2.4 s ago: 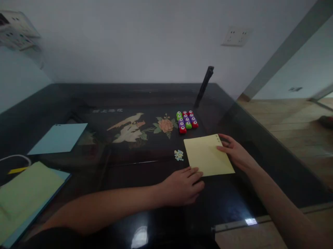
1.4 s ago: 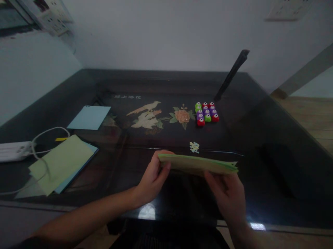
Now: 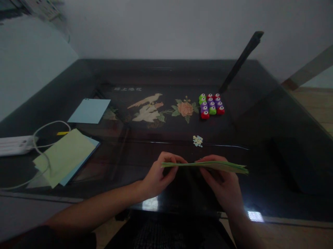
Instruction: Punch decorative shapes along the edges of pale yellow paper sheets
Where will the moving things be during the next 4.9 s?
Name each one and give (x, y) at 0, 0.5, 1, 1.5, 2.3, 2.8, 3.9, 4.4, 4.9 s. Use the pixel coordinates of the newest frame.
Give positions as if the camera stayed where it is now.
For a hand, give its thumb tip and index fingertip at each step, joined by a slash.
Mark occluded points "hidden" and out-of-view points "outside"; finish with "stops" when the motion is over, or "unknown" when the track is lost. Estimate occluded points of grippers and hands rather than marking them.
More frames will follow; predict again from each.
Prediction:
stack of pale yellow punched paper sheets: (203, 165) (202, 163) (201, 164) (294, 173) (265, 168) (260, 166) (254, 164) (249, 160) (243, 160)
pile of small paper cutouts: (198, 141) (198, 141) (198, 141) (198, 141) hidden hidden (123, 130) stops
left hand: (177, 167)/(175, 165) (172, 163)/(176, 159) (174, 166)/(174, 157) (223, 174)/(234, 156) (179, 119)/(180, 115) unknown
right hand: (202, 168)/(202, 162) (202, 168)/(199, 163) (203, 171)/(200, 167) (266, 180)/(268, 179) (251, 176)/(254, 172) (247, 174)/(252, 174) (245, 174)/(247, 171) (241, 171)/(243, 168) (237, 171)/(239, 169)

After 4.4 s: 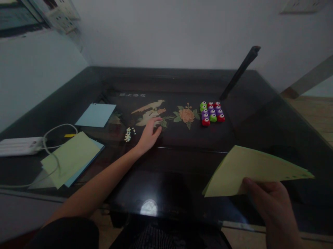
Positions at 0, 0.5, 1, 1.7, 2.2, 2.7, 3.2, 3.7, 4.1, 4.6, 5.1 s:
stack of pale yellow punched paper sheets: (250, 167) (244, 167) (229, 164) (188, 140) (183, 145) (181, 155) stops
bunch of red, purple and green craft punches: (211, 113) (211, 113) (211, 113) (211, 113) (211, 113) (211, 113) (211, 113) (209, 111) (201, 112) (193, 113) (191, 112)
left hand: (159, 126)/(161, 119) (136, 119)/(138, 114) (170, 150)/(177, 148) (172, 143)/(171, 134) (171, 147)/(171, 138) (164, 151)/(164, 133) (163, 143)/(164, 129) (210, 127)/(210, 110) (197, 122)/(199, 110) (191, 127)/(191, 107) (190, 121)/(198, 117)
right hand: (241, 178)/(244, 176) (237, 179)/(239, 176) (226, 170)/(225, 165) (196, 147)/(195, 142) (197, 154)/(200, 135) (196, 163)/(196, 140) (217, 128)/(218, 119) (207, 120)/(205, 107) (208, 108)/(206, 110) (196, 104)/(199, 103) unknown

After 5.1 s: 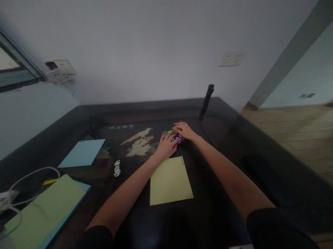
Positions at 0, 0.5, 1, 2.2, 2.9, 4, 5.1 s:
bunch of red, purple and green craft punches: (175, 137) (176, 137) (170, 137) stops
left hand: (176, 145)/(182, 139) (170, 140)/(170, 132) (164, 135)/(166, 128) (165, 133)/(168, 127) (161, 129)/(166, 127) (152, 175)/(152, 164) (150, 177)/(151, 163)

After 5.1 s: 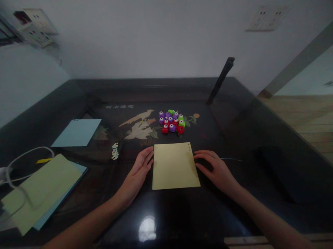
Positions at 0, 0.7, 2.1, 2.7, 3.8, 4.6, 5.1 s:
left hand: (151, 164)/(153, 149) (153, 165)/(154, 151) (159, 185)/(170, 177) (156, 184)/(169, 179) (159, 186)/(169, 181) (159, 186)/(168, 180) (159, 185)/(169, 178)
right hand: (198, 163)/(194, 159) (180, 130)/(176, 124) (188, 135)/(188, 135) (197, 158)/(192, 156) (195, 150)/(190, 146) (189, 145)/(185, 145) (189, 146)/(184, 144)

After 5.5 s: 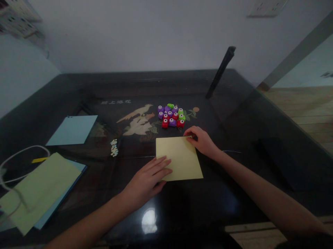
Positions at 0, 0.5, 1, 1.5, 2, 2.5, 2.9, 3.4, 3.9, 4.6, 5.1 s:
left hand: (163, 180)/(172, 173) (164, 180)/(172, 172) (164, 179)/(170, 171) (164, 179)/(171, 172) (161, 180)/(170, 173) (162, 181)/(170, 172) (175, 203)/(170, 205) (185, 224)/(177, 221) (181, 224)/(175, 219) (182, 222)/(178, 218) (182, 220)/(178, 218)
right hand: (190, 138)/(185, 137) (189, 137)/(185, 138) (190, 137)/(186, 138) (190, 139)/(186, 139) (189, 140)/(184, 140) (189, 139)/(184, 139) (197, 167)/(206, 172) (195, 221)/(204, 219) (193, 216)/(202, 218) (192, 211)/(200, 215) (192, 212)/(200, 216)

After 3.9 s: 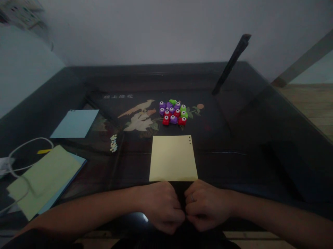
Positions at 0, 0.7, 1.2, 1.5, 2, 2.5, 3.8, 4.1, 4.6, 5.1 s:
left hand: (176, 224)/(171, 220) (178, 223)/(173, 218) (178, 221)/(173, 219) (178, 221)/(173, 219) (180, 221)/(173, 218) (180, 221)/(174, 218) (180, 221)/(176, 216) (181, 219)/(176, 215) (156, 147)/(158, 143) (157, 145)/(156, 131)
right hand: (189, 218)/(198, 222) (189, 214)/(197, 218) (188, 215)/(197, 219) (189, 214)/(196, 219) (188, 214)/(196, 218) (189, 214)/(196, 219) (188, 212)/(193, 216) (189, 207)/(195, 215) (205, 145)/(205, 147) (190, 148)/(189, 133)

